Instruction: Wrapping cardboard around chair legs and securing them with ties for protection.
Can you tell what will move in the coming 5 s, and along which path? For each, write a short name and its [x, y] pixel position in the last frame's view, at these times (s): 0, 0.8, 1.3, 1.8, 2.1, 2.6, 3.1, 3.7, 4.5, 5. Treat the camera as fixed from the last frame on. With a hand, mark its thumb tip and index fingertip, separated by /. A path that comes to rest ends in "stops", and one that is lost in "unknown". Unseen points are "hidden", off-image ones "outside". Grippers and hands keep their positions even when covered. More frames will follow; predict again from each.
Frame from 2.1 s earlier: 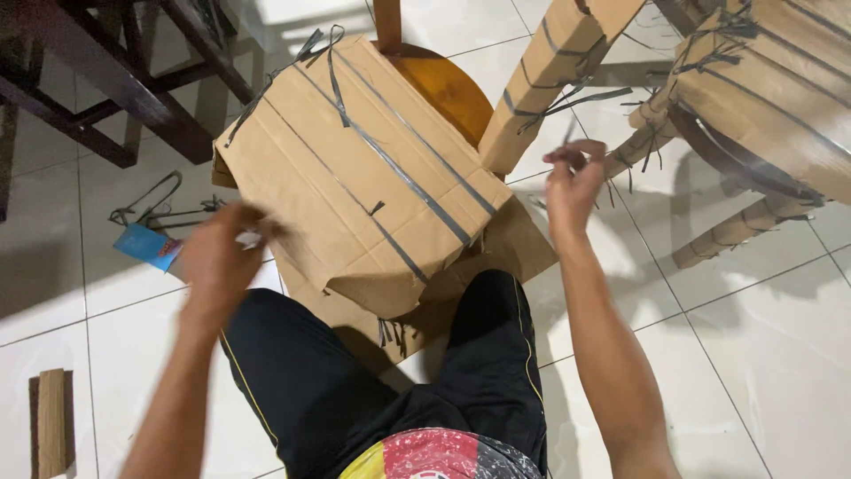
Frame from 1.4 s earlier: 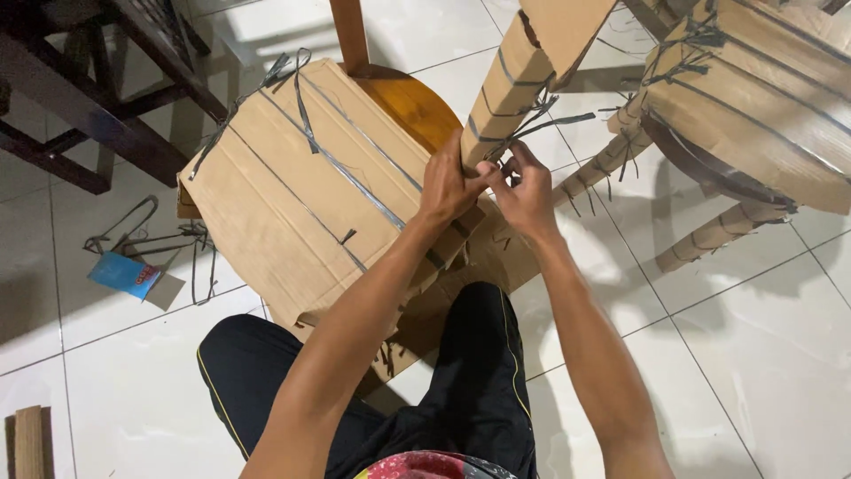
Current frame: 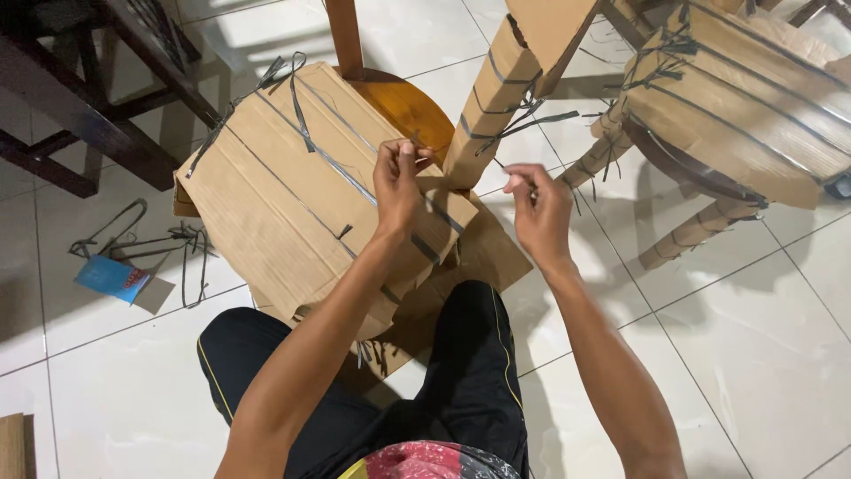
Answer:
short dark plastic tie: [465, 158] [446, 183] [464, 191] [467, 196] [473, 195] [471, 175] [466, 175] [465, 185] [461, 189] [461, 175]
left hand: [407, 143]/[416, 143] [422, 181]/[426, 181] [455, 192]/[455, 193] [468, 194]/[466, 192] [467, 193]/[470, 189] [462, 190]/[464, 173] [441, 195]/[445, 189] [458, 172]/[445, 191] [412, 150]/[421, 160] [417, 139]/[419, 147]
right hand: [515, 175]/[503, 164] [481, 188]/[470, 177] [483, 179]/[474, 174] [456, 192]/[439, 174] [456, 193]/[448, 189] [463, 178]/[457, 202] [473, 176]/[463, 179] [463, 187]/[465, 187] [516, 176]/[489, 181] [504, 181]/[485, 177]

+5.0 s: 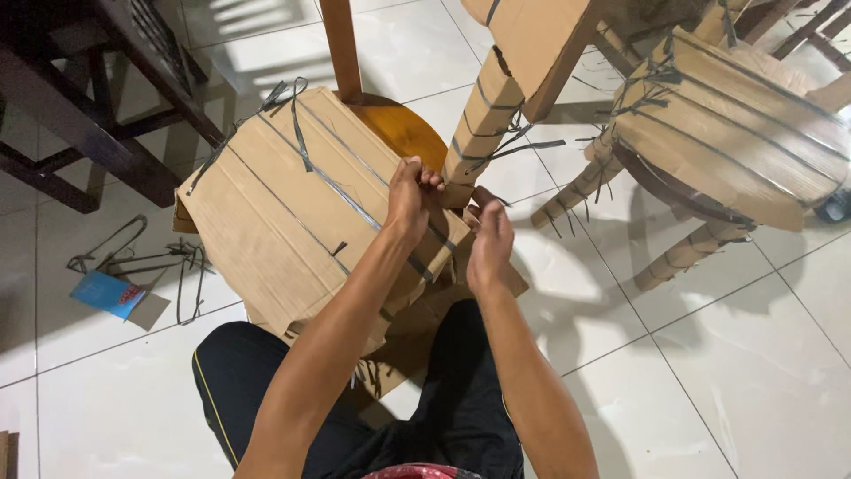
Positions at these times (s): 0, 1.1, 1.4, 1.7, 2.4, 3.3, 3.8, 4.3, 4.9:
short dark plastic tie: [456, 190] [457, 191] [461, 190] [458, 192] [464, 190] [465, 183] [463, 177] [464, 173] [455, 202]
left hand: [414, 155]/[415, 163] [442, 196]/[447, 199] [461, 179]/[463, 177] [444, 178]/[449, 173] [459, 183]/[454, 182] [458, 178]/[459, 173] [461, 166]/[454, 165] [448, 163]/[445, 158] [325, 308]/[319, 290]
right hand: [498, 196]/[480, 192] [460, 182]/[459, 183] [456, 191]/[453, 189] [460, 190]/[455, 187] [473, 191]/[467, 186] [467, 176]/[469, 182] [465, 178]/[470, 186] [470, 178]/[472, 182] [408, 282]/[404, 270]

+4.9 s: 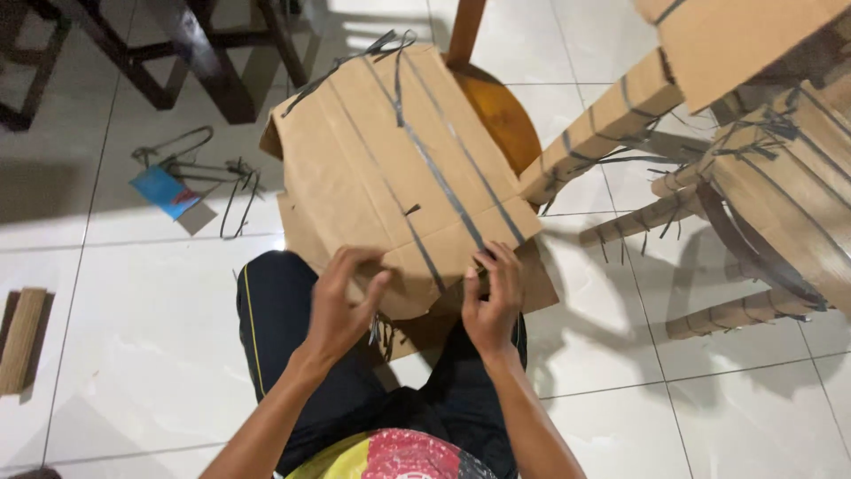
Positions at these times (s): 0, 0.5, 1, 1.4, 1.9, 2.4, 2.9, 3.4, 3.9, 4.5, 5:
small folded cardboard piece: [21, 341] [21, 341] [21, 341] [21, 341] [21, 341] [21, 341] [17, 344] [118, 301] [229, 312] [294, 253] [329, 148]
left hand: [387, 270]/[386, 251] [158, 432]/[104, 409] [163, 345]/[109, 318] [183, 338]/[150, 322] unknown
right hand: [473, 265]/[470, 254] [465, 269]/[460, 249] [452, 269]/[452, 249] [455, 274]/[455, 253] [460, 267]/[461, 246] [322, 223]/[323, 207] [308, 218]/[315, 194] [263, 267]/[269, 243] [258, 329]/[259, 308] [344, 268]/[354, 258] [355, 154]/[364, 143]

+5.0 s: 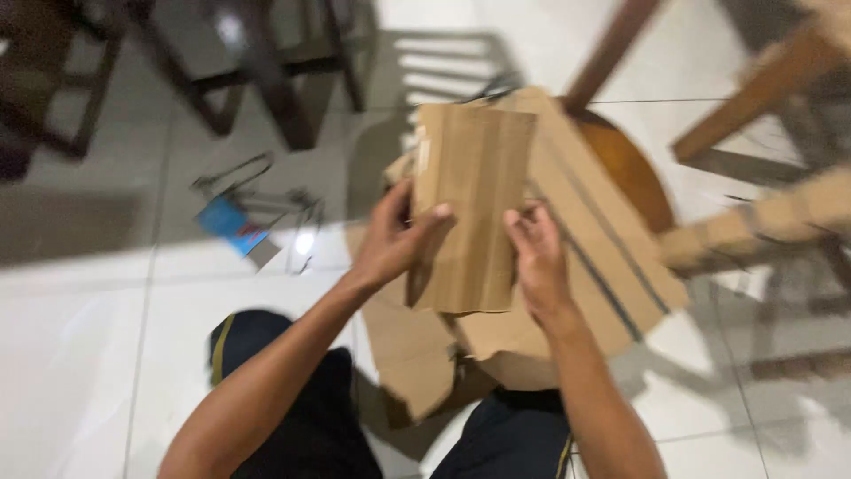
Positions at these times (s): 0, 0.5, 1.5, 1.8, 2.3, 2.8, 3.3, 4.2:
small folded cardboard piece: [471, 208] [451, 161] [619, 21] [625, 10] [623, 5] [619, 15] stops
left hand: [447, 211]/[435, 185] [407, 170]/[415, 140] [571, 19]/[571, 5] [566, 35]/[581, 14] [624, 17]/[608, 27] outside outside outside
right hand: [504, 216]/[508, 201] [486, 174]/[491, 165] [607, 47]/[636, 35] [573, 55]/[623, 38] [568, 63]/[590, 61] [559, 69]/[576, 64] [561, 56]/[581, 57] [625, 53]/[593, 53]

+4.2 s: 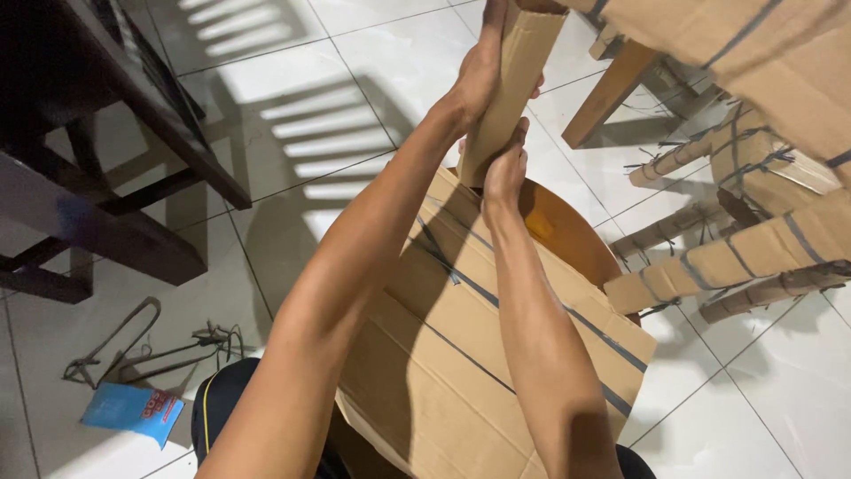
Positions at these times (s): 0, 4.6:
left hand: [491, 14]/[542, 51] [230, 327]/[218, 306]

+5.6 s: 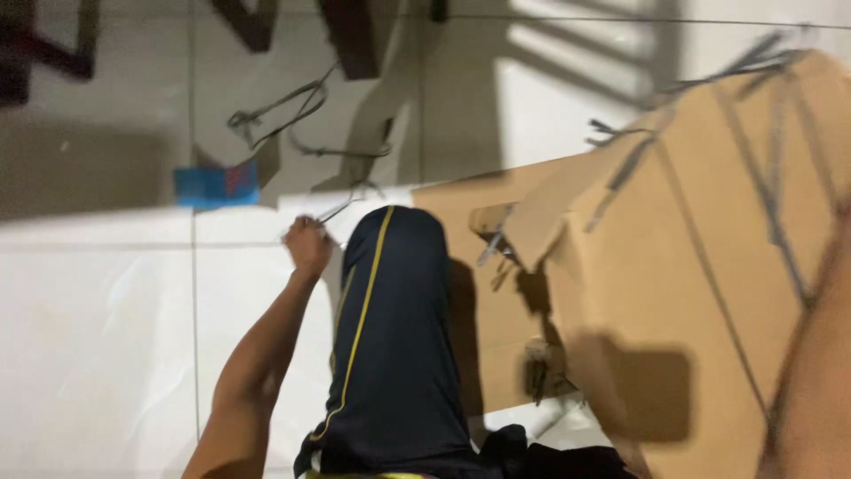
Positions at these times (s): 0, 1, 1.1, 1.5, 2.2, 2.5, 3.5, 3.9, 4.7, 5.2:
long dark plastic tie: [335, 210] [692, 177] [748, 152] [837, 82] outside outside outside outside outside outside
left hand: [327, 235]/[323, 229] [725, 152]/[771, 140] [734, 99]/[776, 81] [707, 36]/outside outside outside outside outside outside outside
right hand: outside [718, 205]/[705, 224] [808, 182]/[774, 209] outside outside outside outside outside outside outside

